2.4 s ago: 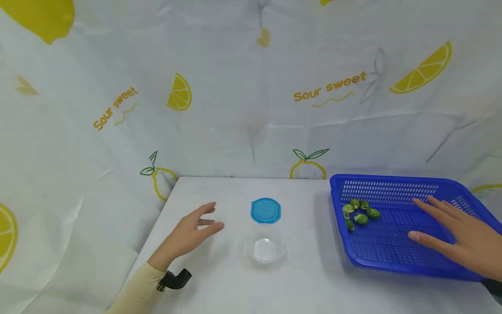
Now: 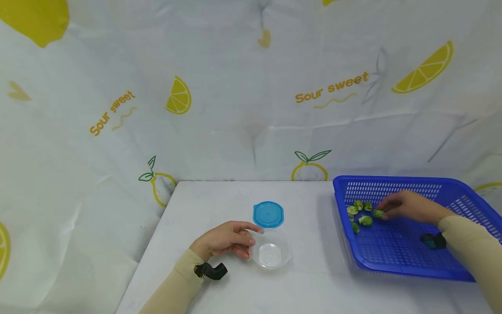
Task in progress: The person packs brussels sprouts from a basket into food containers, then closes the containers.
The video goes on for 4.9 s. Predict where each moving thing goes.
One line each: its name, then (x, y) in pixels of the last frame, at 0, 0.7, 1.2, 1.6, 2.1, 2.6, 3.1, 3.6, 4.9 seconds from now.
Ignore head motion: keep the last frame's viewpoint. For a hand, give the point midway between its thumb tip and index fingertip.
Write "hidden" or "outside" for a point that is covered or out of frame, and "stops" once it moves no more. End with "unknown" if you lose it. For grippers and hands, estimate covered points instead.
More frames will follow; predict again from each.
brussels sprout: (378, 214) (350, 208) (290, 221) (272, 232) (266, 238) (264, 241) (264, 241) (263, 250) (263, 250)
right hand: (388, 215) (356, 210) (296, 224) (278, 234) (271, 241) (270, 243) (269, 244) (270, 242) (372, 214)

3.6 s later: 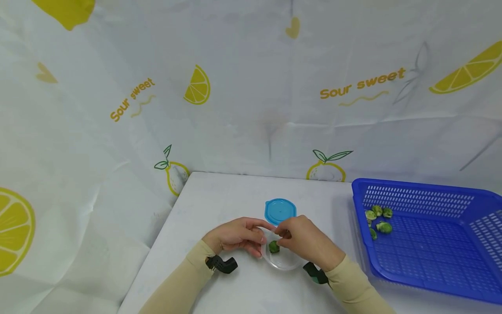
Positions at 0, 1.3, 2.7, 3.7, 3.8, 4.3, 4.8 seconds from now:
brussels sprout: (384, 228) (384, 228) (382, 227) (382, 217) (375, 216) (313, 222) (285, 241)
right hand: (283, 242) (395, 221) (393, 228) (388, 220) (380, 219) (320, 227) (289, 244)

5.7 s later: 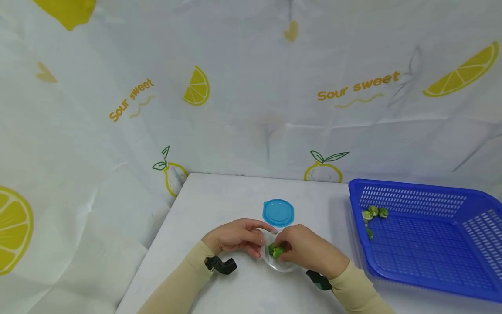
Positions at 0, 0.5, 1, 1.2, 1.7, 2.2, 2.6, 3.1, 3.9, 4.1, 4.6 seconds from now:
brussels sprout: (278, 252) (279, 263) (284, 264) stops
brussels sprout: (370, 234) (370, 234) (370, 234) (370, 234) (370, 234) (370, 234) (370, 234) (370, 232) (373, 232) (382, 232) (380, 222)
right hand: (284, 257) (280, 261) (284, 253) (292, 250) (355, 225) (385, 228) (376, 234) (373, 234) (380, 235) (387, 235) (385, 224)

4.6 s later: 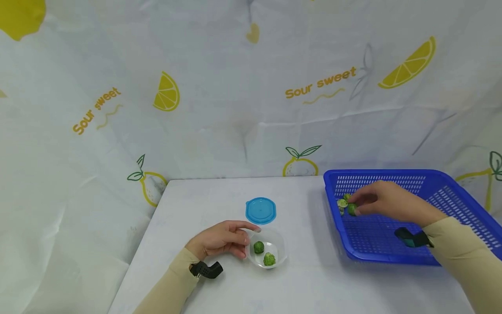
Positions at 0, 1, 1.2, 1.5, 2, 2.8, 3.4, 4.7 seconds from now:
brussels sprout: (352, 209) (290, 210) (281, 217) (272, 226) (270, 231) (269, 236) (269, 237) (269, 243)
right hand: (357, 210) (296, 212) (287, 218) (277, 227) (276, 233) (273, 239) (273, 240) (343, 198)

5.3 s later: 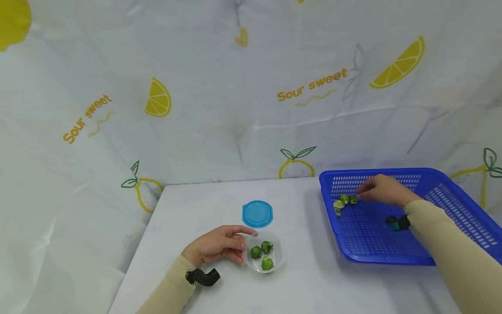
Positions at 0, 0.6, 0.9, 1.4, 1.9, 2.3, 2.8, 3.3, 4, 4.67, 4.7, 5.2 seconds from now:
brussels sprout: (353, 200) (353, 200) (353, 200) (354, 200) (364, 204) (366, 199) (347, 197) (301, 204) (262, 234) (256, 252) stops
right hand: (365, 197) (364, 200) (362, 200) (363, 201) (372, 204) (373, 198) (353, 197) (306, 205) (267, 236) (260, 254) (259, 254) (259, 259)

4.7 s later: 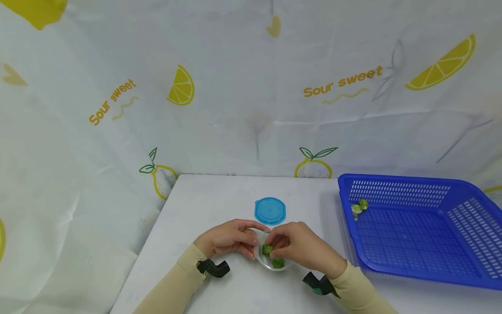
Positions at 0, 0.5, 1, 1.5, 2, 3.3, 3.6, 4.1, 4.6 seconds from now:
brussels sprout: (363, 204) (363, 204) (363, 204) (363, 204) hidden (363, 204) (363, 204) (370, 205) (380, 205)
right hand: (274, 253) (272, 257) (272, 259) (286, 246) (355, 216) (373, 205) (373, 206) (379, 205) (388, 203)

